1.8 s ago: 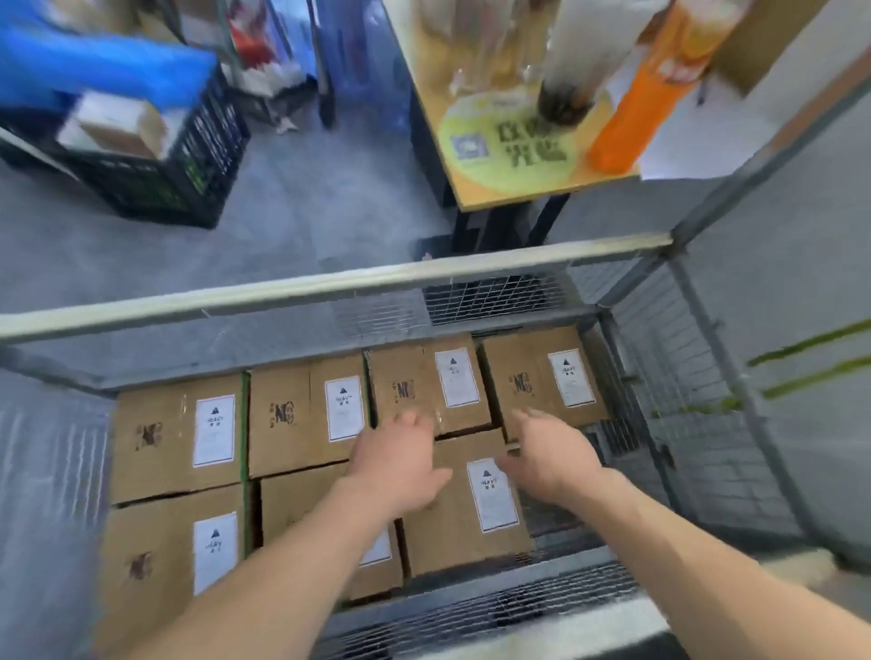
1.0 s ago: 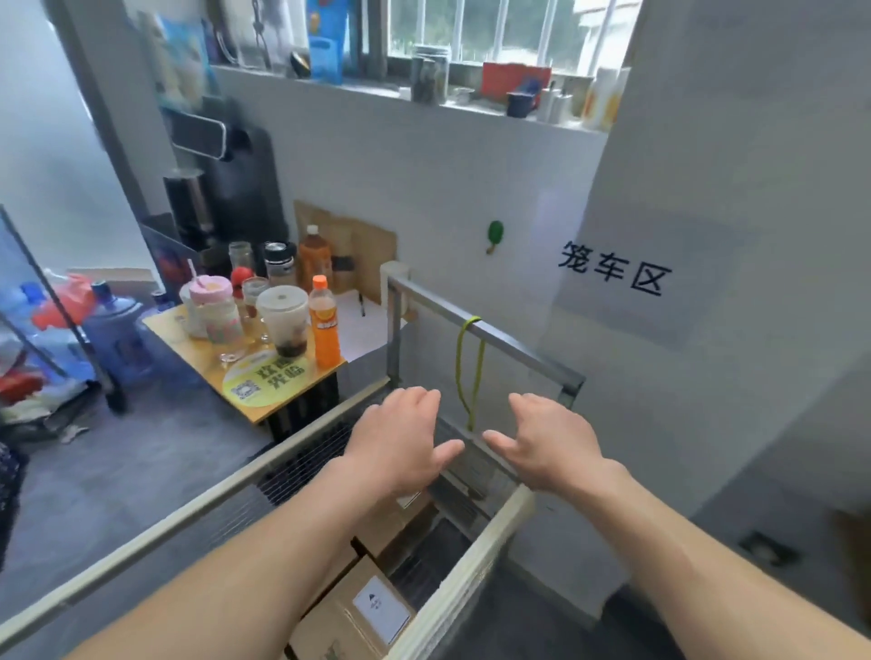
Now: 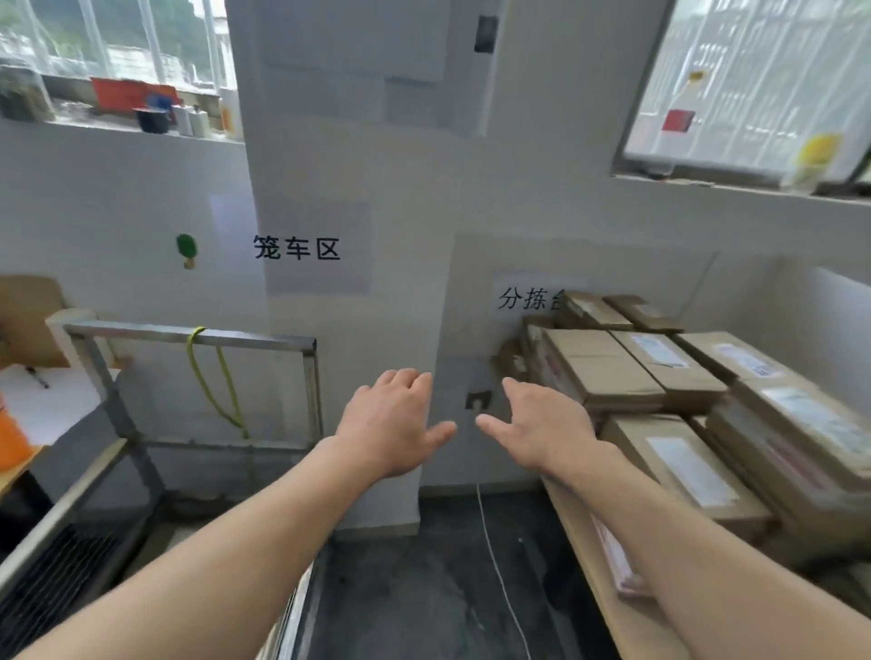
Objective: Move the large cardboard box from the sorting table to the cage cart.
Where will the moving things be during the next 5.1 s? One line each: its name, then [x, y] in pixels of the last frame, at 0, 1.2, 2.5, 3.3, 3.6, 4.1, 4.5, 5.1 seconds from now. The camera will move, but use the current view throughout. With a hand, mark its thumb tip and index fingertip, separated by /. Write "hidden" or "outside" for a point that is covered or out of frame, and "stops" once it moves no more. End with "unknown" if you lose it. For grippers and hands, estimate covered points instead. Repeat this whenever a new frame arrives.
large cardboard box with HEAVY label: hidden outside outside [400, 596] [304, 535] [235, 495] [177, 484] [188, 510]
left hand: [454, 416]/[428, 367] outside outside [351, 610]/[306, 575] [254, 552]/[211, 541] [198, 522]/[162, 528] [148, 525]/[113, 534] [181, 558]/[143, 571]
right hand: [476, 409]/[503, 379] outside outside [454, 571]/[492, 562] [351, 499]/[381, 484] [270, 458]/[290, 439] [213, 454]/[231, 432] [214, 478]/[221, 458]

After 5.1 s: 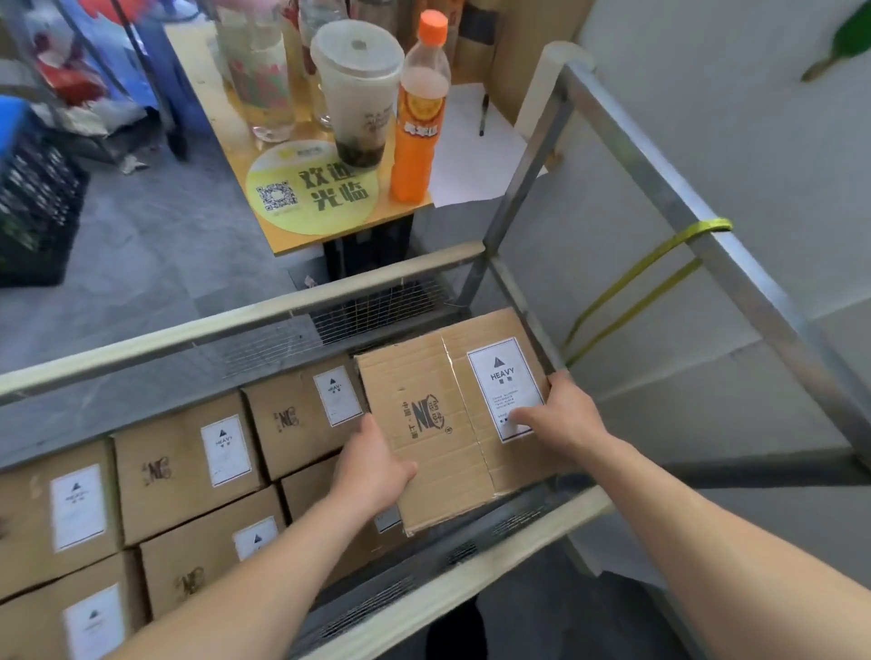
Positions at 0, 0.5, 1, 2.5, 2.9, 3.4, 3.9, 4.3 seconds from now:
large cardboard box with HEAVY label: [460, 415] [461, 446] [472, 449] [465, 439] [461, 437] [462, 456] stops
left hand: [414, 462]/[385, 427] [420, 484]/[409, 457] [437, 490]/[422, 461] [427, 471]/[417, 447] [427, 464]/[411, 437] [420, 488]/[411, 459] [425, 498]/[413, 476] [425, 471]/[412, 440]
right hand: [510, 417]/[535, 393] [497, 447]/[514, 423] [509, 447]/[520, 421] [496, 426]/[509, 412] [489, 421]/[496, 407] [488, 447]/[497, 424] [482, 460]/[482, 443] [463, 447]/[463, 409]

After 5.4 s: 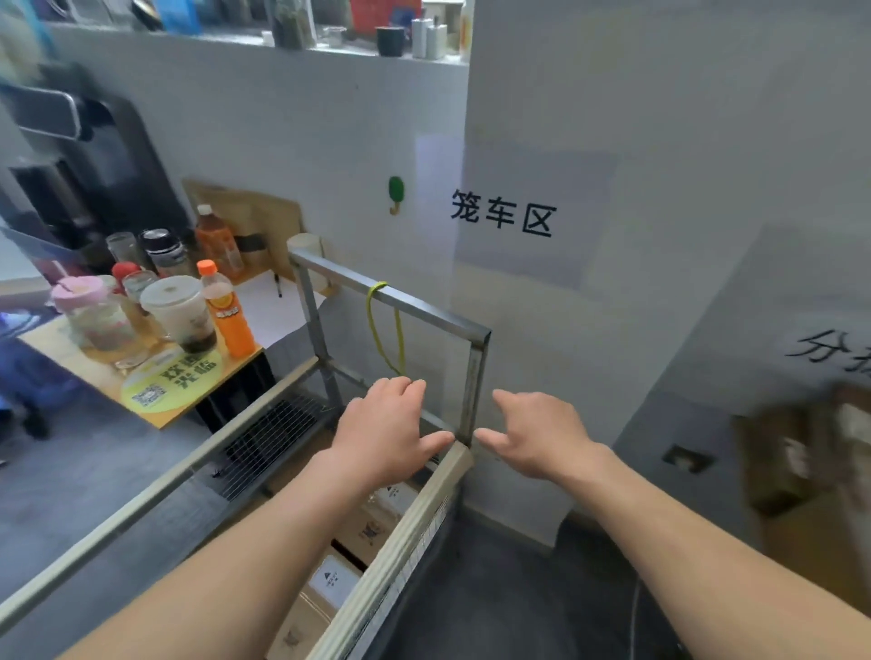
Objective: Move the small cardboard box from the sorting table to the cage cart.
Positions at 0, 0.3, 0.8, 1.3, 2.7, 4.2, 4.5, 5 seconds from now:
left hand: [453, 426]/[422, 381] [553, 448]/[518, 382] [747, 629]/[713, 498] outside outside [45, 659]/outside outside outside
right hand: [476, 428]/[499, 414] [571, 447]/[602, 431] [793, 627]/[854, 603] outside outside [42, 624]/[108, 528] outside outside

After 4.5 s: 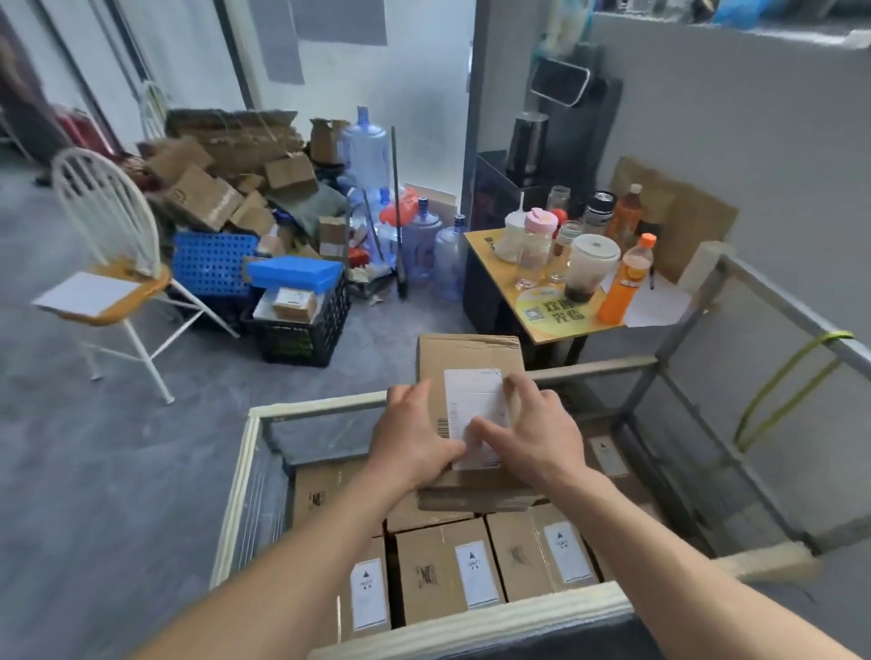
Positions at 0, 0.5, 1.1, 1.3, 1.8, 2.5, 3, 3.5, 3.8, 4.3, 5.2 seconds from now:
small cardboard box with orange tape: [474, 415] [328, 419] [321, 473] [318, 484] stops
left hand: [469, 439]/[426, 372] [324, 442]/[300, 391] [315, 499]/[296, 467] [311, 514]/[296, 483] [303, 512]/[305, 493] [328, 449]/[328, 416] [477, 431]/[474, 388] [859, 636]/[847, 504] outside unknown
right hand: [469, 423]/[501, 379] [324, 424]/[364, 378] [323, 486]/[341, 453] [321, 501]/[333, 469] [321, 510]/[326, 481] [351, 456]/[370, 436] [491, 433]/[528, 411] [853, 642]/outside outside unknown

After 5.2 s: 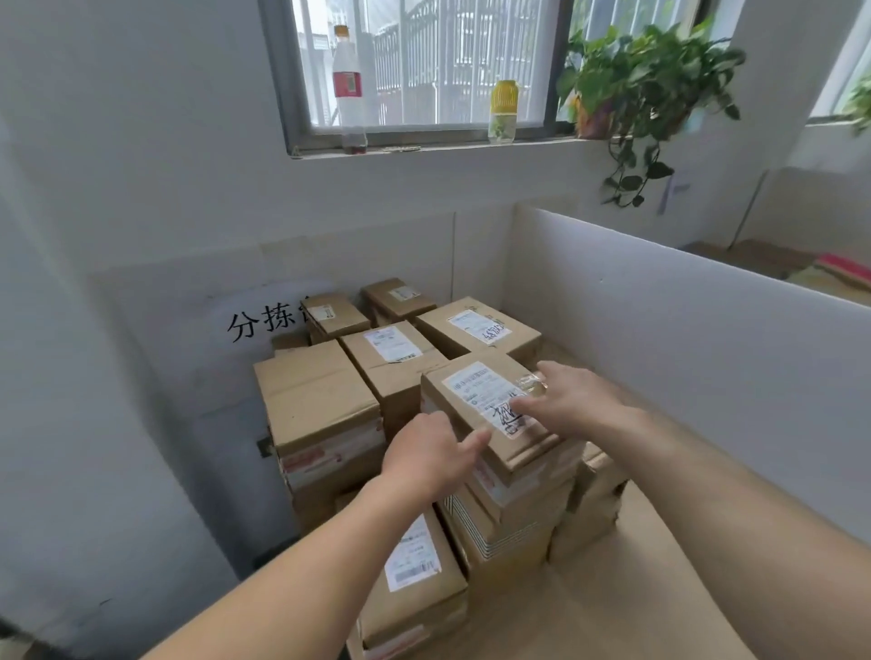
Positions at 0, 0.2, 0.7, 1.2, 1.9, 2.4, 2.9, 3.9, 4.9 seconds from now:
small cardboard box with handwritten label: [497, 415] [495, 411] [387, 433] outside hidden hidden hidden hidden hidden
left hand: [491, 423]/[461, 432] [489, 420]/[459, 418] [392, 421]/[353, 404] outside unknown
right hand: [508, 398]/[536, 375] [499, 396]/[525, 381] [396, 404]/[440, 367] outside unknown

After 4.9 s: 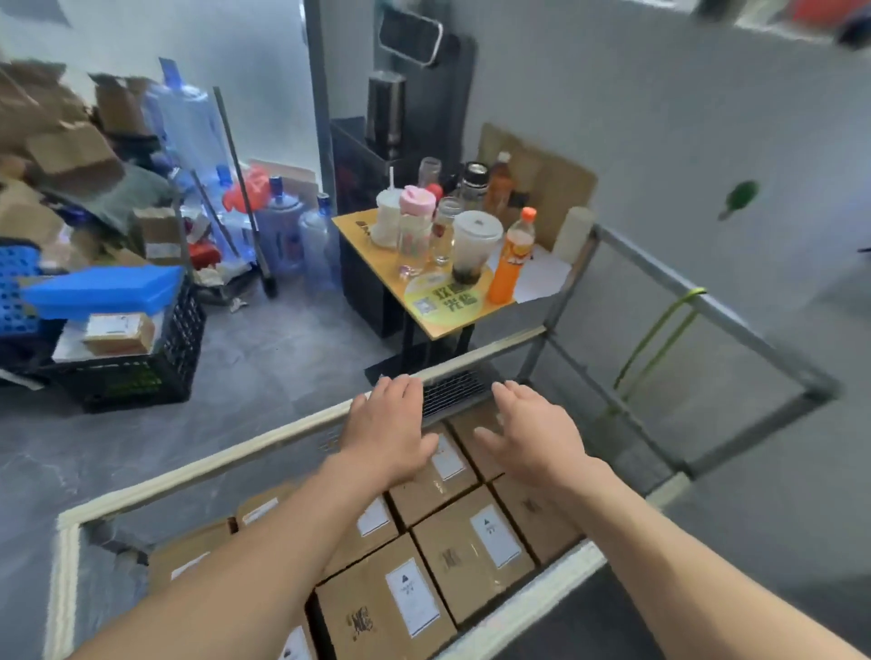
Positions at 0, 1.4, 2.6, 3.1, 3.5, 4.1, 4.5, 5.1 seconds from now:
small cardboard box with white and red tape: hidden hidden outside outside [680, 577] [420, 405] [405, 460] [361, 500]
left hand: [437, 429]/[421, 386] outside outside outside [602, 548]/[580, 459] [412, 441]/[373, 398] [401, 501]/[351, 466] [359, 532]/[323, 509]
right hand: [475, 424]/[493, 393] outside outside outside [631, 570]/[684, 495] [428, 443]/[445, 401] [424, 488]/[433, 459] [375, 519]/[384, 497]

